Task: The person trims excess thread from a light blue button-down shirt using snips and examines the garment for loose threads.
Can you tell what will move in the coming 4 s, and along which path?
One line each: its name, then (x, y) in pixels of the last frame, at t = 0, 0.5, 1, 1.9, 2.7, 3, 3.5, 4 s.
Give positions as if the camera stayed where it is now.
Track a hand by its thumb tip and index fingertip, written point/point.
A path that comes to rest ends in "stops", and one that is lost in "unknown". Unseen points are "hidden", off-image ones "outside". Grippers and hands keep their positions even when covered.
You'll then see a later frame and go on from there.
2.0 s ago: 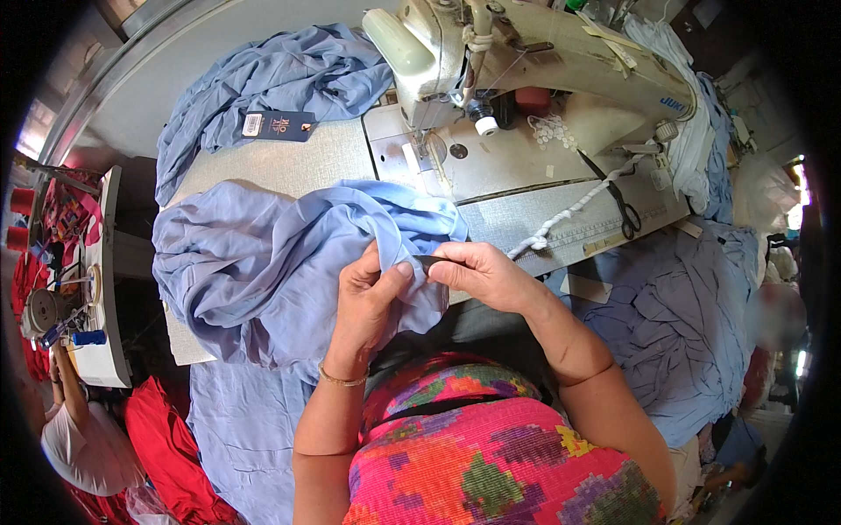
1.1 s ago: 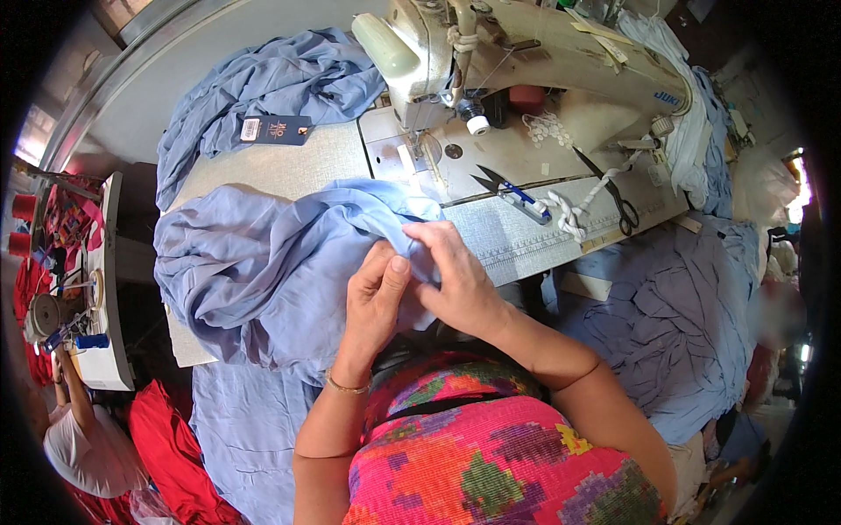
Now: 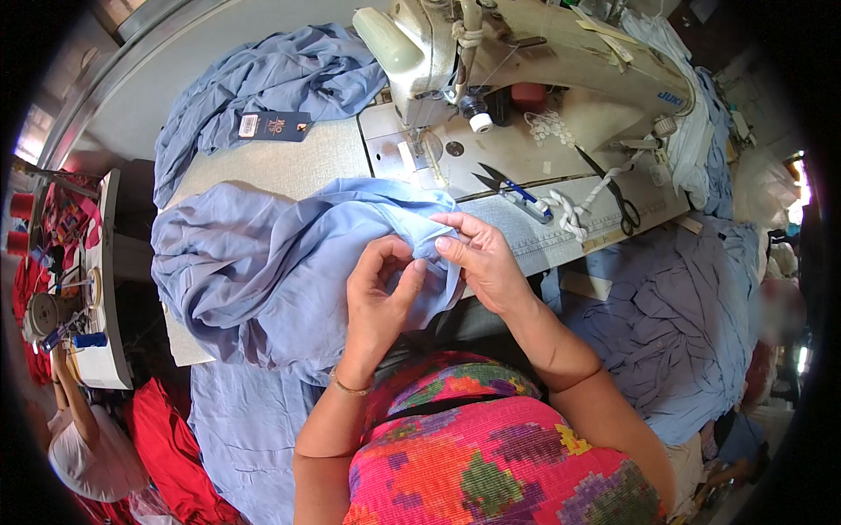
left hand: (419, 263)/(409, 251) (412, 263)/(412, 249) (410, 261)/(412, 247) (401, 255)/(401, 258) (413, 266)/(408, 265) (403, 266)/(401, 265) (365, 264)/(372, 259) (259, 291)/(205, 250)

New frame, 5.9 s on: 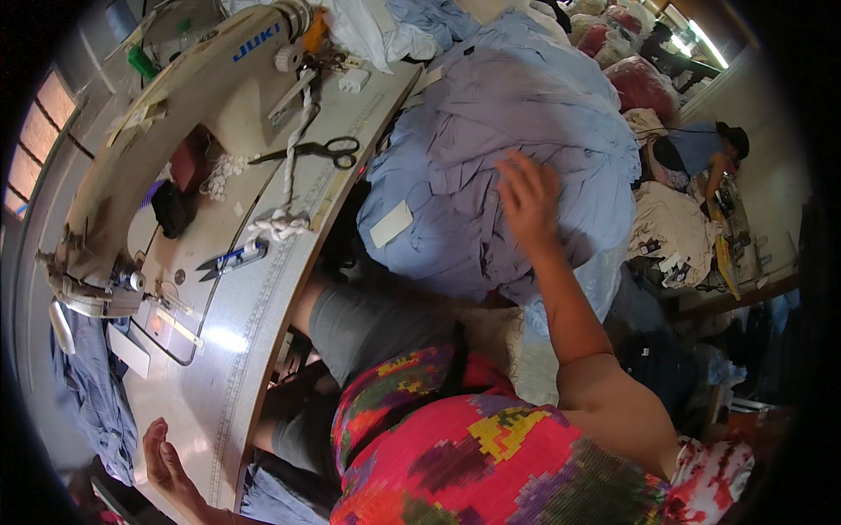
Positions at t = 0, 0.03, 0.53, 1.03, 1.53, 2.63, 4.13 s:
light blue button-down shirt: (493, 164) (493, 164) (521, 140) (515, 169) (378, 280) (192, 444) (132, 521)
small pale sticker: hidden hidden hidden (493, 119) (218, 473) (167, 466) (140, 500)
left hand: (164, 441)/(161, 426) (167, 440)/(165, 424) (262, 371)/(261, 358) (482, 235)/(488, 196) (141, 400)/(120, 368) (227, 505)/(204, 499) unknown
right hand: (501, 188)/(499, 163) (515, 172)/(515, 147) (555, 137)/(557, 123) (534, 243)/(510, 199) (470, 176)/(449, 159) (216, 432)/(204, 419) (130, 510)/(126, 507)

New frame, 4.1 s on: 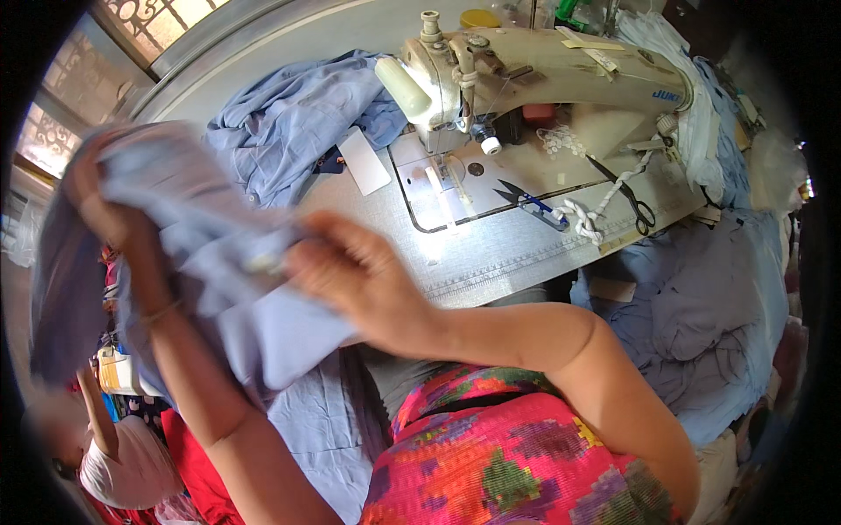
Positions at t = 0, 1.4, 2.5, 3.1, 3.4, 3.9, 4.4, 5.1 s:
light blue button-down shirt: (210, 262) (338, 254) (347, 246) (339, 249) stops
small pale sticker: (265, 264) (448, 237) (450, 250) (560, 181) (560, 182) (560, 182) (584, 143) (623, 72)
left hand: (112, 175)/(107, 151) (439, 240)/(436, 232) (451, 267)/(448, 262) (446, 266)/(445, 252) (446, 267)/(446, 256) (447, 268)/(450, 258) stops
right hand: (291, 271)/(279, 261) (451, 220)/(451, 213) (462, 264)/(464, 258) (567, 176)/(567, 176) (563, 182)/(562, 178) (563, 173)/(564, 170) (615, 138)/(613, 139) (629, 69)/(630, 72)

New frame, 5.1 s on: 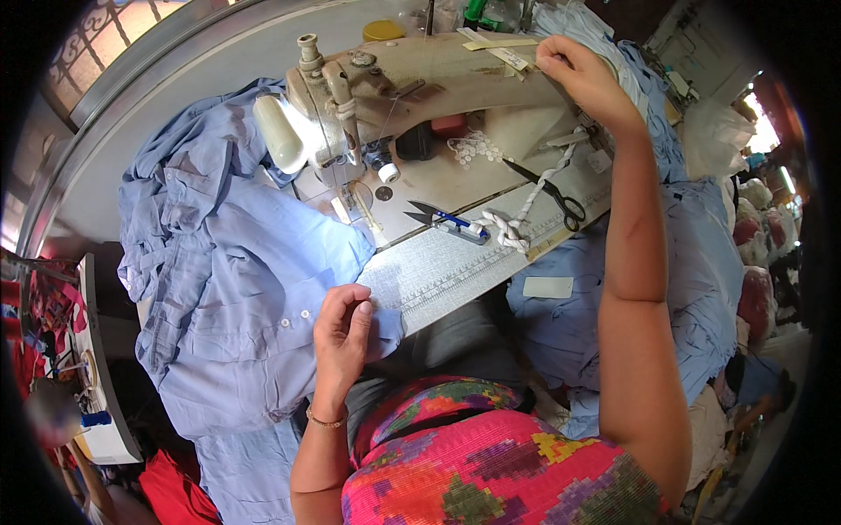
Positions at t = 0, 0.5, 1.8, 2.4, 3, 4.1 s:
light blue button-down shirt: (252, 304) (243, 305) (260, 310) (277, 278) (242, 279) (248, 272)
left hand: (365, 304)/(367, 295) (323, 297)/(332, 283) (121, 286)/(119, 277) (272, 323)/(234, 290) (311, 316)/(310, 289) (326, 283)/(316, 266)
right hand: (541, 61)/(542, 65) (541, 97)/(536, 82) (364, 289)/(357, 272) (381, 275)/(359, 229) (270, 359)/(235, 328) (458, 228)/(442, 206)

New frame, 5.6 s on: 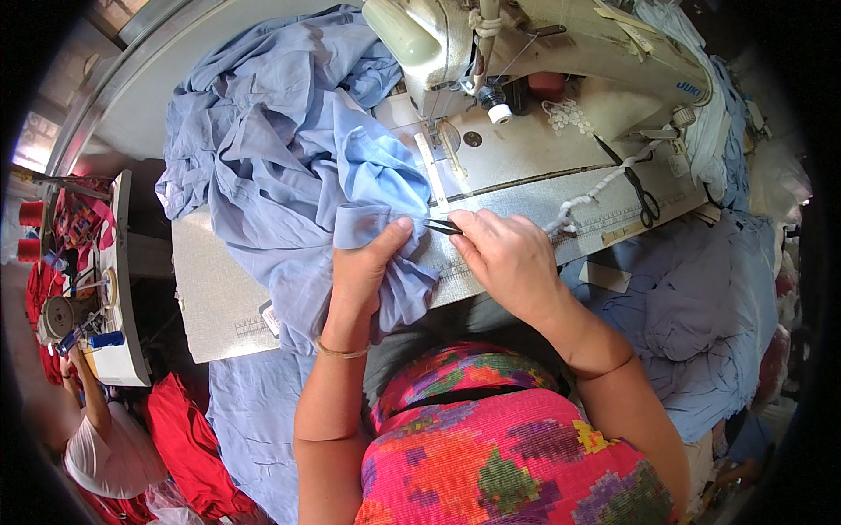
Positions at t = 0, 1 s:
right hand: (459, 241)/(460, 219) (443, 241)/(441, 221)

